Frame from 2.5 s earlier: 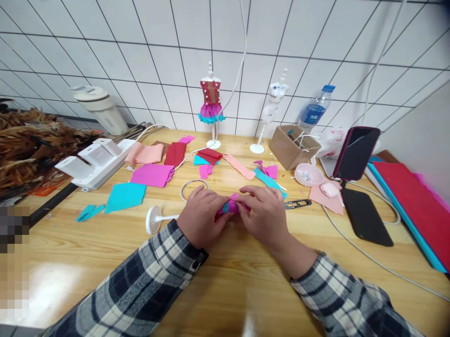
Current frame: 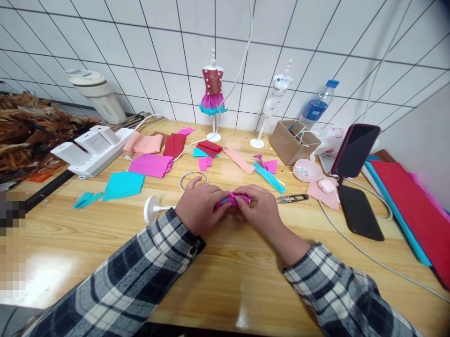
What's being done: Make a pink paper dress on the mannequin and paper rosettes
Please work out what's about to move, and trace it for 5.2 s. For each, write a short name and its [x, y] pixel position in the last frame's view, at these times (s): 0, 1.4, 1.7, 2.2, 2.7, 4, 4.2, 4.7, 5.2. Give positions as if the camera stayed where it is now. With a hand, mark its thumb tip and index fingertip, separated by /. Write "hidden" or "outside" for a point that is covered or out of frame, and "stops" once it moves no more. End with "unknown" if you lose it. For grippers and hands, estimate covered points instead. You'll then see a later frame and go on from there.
white mannequin with pink paper dress: [229, 199] [224, 201] [224, 199] [224, 202] [227, 201] [224, 196] [226, 192] [258, 186] [265, 186]
left hand: [230, 203]/[231, 198] [231, 202]/[230, 197] [230, 203]/[227, 184] [230, 203]/[231, 198] [225, 199]/[231, 195] [225, 204]/[231, 198] [223, 202]/[230, 181] [215, 199]/[220, 195] [223, 200]/[228, 199]
right hand: [237, 197]/[234, 195] [235, 199]/[230, 198] [234, 200]/[229, 198] [235, 201]/[229, 200] [236, 203]/[231, 199] [237, 208]/[237, 193] [253, 195]/[244, 189] [302, 183]/[310, 162] [323, 204]/[290, 158]

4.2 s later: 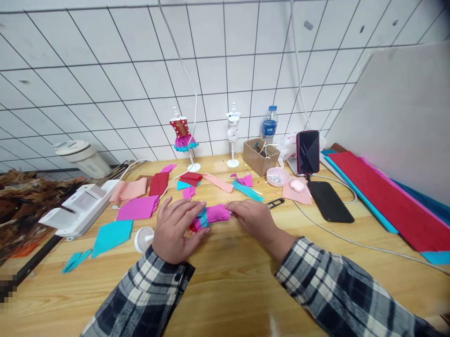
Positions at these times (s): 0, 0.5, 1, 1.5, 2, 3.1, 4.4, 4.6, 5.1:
white mannequin with pink paper dress: [207, 217] [232, 204] [236, 203] [243, 196] [245, 200] [242, 196] [222, 202] [223, 203] [223, 207]
left hand: [206, 227]/[207, 207] [199, 226]/[205, 221] [207, 225]/[213, 223] [226, 238]/[229, 237] [223, 237]/[228, 234] [224, 236]/[228, 233] [219, 232]/[219, 232] stops
right hand: [232, 213]/[224, 210] [265, 192]/[262, 176] [267, 208]/[246, 177] [272, 195]/[245, 183] [251, 196]/[245, 188] [252, 193]/[245, 191] [244, 202]/[241, 206] [247, 204]/[243, 211] [247, 210]/[250, 222]

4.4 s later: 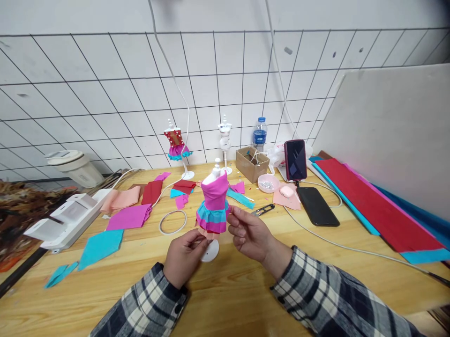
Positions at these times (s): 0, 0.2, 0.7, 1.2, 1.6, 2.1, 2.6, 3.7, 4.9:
white mannequin with pink paper dress: [214, 210] [215, 210] [214, 214] [188, 198] [177, 198] [200, 193] [207, 197] [213, 210] [191, 187]
left hand: [211, 240]/[211, 240] [208, 240]/[210, 243] [209, 239]/[211, 242] [201, 231]/[205, 227] [197, 230]/[202, 229] [208, 238]/[209, 243] [209, 236]/[213, 242] [211, 239]/[214, 248] [197, 223]/[198, 217]
right hand: [233, 209]/[231, 212] [236, 210]/[233, 218] [235, 217]/[239, 228] [233, 216]/[223, 223] [219, 229]/[217, 232] [231, 212]/[226, 213] [236, 217]/[220, 212] [239, 214]/[224, 220] [219, 233]/[219, 236]

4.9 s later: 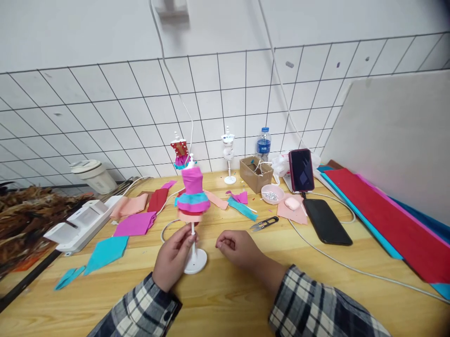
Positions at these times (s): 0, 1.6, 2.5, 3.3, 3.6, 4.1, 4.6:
white mannequin with pink paper dress: [193, 197] [216, 194] [217, 195] [213, 194] [215, 188] stops
black thread snips: [265, 223] [265, 223] [265, 223] [265, 223] [261, 226] [256, 227] [257, 231]
left hand: [196, 233]/[199, 226] [219, 227]/[222, 219] [217, 227]/[220, 221] [217, 213]/[219, 213] [218, 207]/[220, 209] [207, 209]/[204, 204] [176, 247]/[176, 237]
right hand: [219, 245]/[218, 248] [224, 215]/[229, 209] [230, 208]/[233, 208] [252, 231]/[248, 230] [267, 222]/[259, 220] [259, 225]/[256, 226] [258, 222]/[256, 223]

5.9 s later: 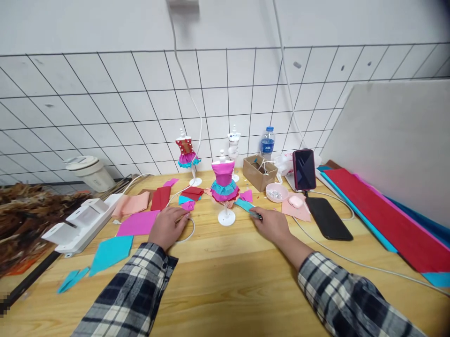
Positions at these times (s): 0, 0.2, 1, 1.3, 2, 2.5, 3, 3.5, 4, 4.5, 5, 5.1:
black thread snips: [255, 215] [250, 206] [257, 190] [273, 199] hidden hidden [267, 161] [255, 193] [239, 238] [238, 282] [232, 288] [235, 295]
peach paper strip: hidden hidden [247, 197] [257, 209] [226, 242] [261, 191] [263, 165] [267, 169] stops
magenta paper strip: [246, 196] [246, 196] [246, 196] [246, 196] [246, 196] [246, 196] [246, 196] [248, 197] [227, 232] [213, 246] [216, 258] [215, 257]
left hand: [190, 215]/[190, 213] [192, 218]/[193, 216] [238, 246]/[239, 226] [238, 244]/[239, 228] [227, 233]/[222, 224] [238, 248]/[241, 238] [240, 252]/[244, 249] [240, 249]/[243, 246] [234, 236]/[237, 233] [205, 228]/[204, 235] [213, 241]/[215, 225] [213, 241]/[215, 223]
right hand: [256, 215]/[252, 209] [251, 208]/[243, 201] [258, 189]/[254, 189] [261, 198]/[260, 200] [226, 246]/[219, 236] [266, 190]/[258, 187] [262, 164]/[262, 157] [253, 195]/[248, 192] [245, 237]/[237, 234] [242, 270]/[231, 275] [233, 283]/[221, 285] [232, 293]/[223, 292]

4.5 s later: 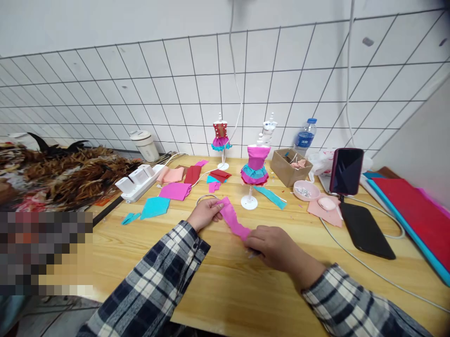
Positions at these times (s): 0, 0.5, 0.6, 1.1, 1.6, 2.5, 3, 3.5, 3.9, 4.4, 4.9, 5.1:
black thread snips: [253, 253] [247, 256] [249, 262] [263, 232] [269, 216] [273, 209] [282, 209] stops
thin white tape roll: [205, 201] [205, 201] [205, 201] [205, 201] [205, 201] [205, 201] [212, 202] [240, 213] [246, 219] [244, 219] [245, 219] [250, 223]
magenta paper strip: [233, 220] [234, 231] [234, 230] [237, 229] [240, 227] [243, 224] [243, 221] [249, 212] stops
left hand: [228, 204]/[226, 210] [233, 218]/[236, 205] [233, 218]/[236, 203] [242, 239]/[243, 217] [243, 254]/[246, 215] [244, 242]/[244, 208] [212, 209]/[211, 211] [240, 226]/[237, 224] [244, 236]/[246, 232] [246, 238]/[250, 238] [246, 238]/[251, 237] [245, 239]/[255, 242]
right hand: [256, 247]/[246, 248] [247, 256]/[236, 254] [244, 263]/[236, 259] [256, 231]/[250, 231] [266, 220]/[263, 214] [270, 215]/[267, 205] [248, 248]/[242, 244] [250, 232]/[252, 223] [253, 232]/[253, 224] [254, 240]/[253, 231] [254, 240]/[254, 226] [259, 232]/[257, 218]

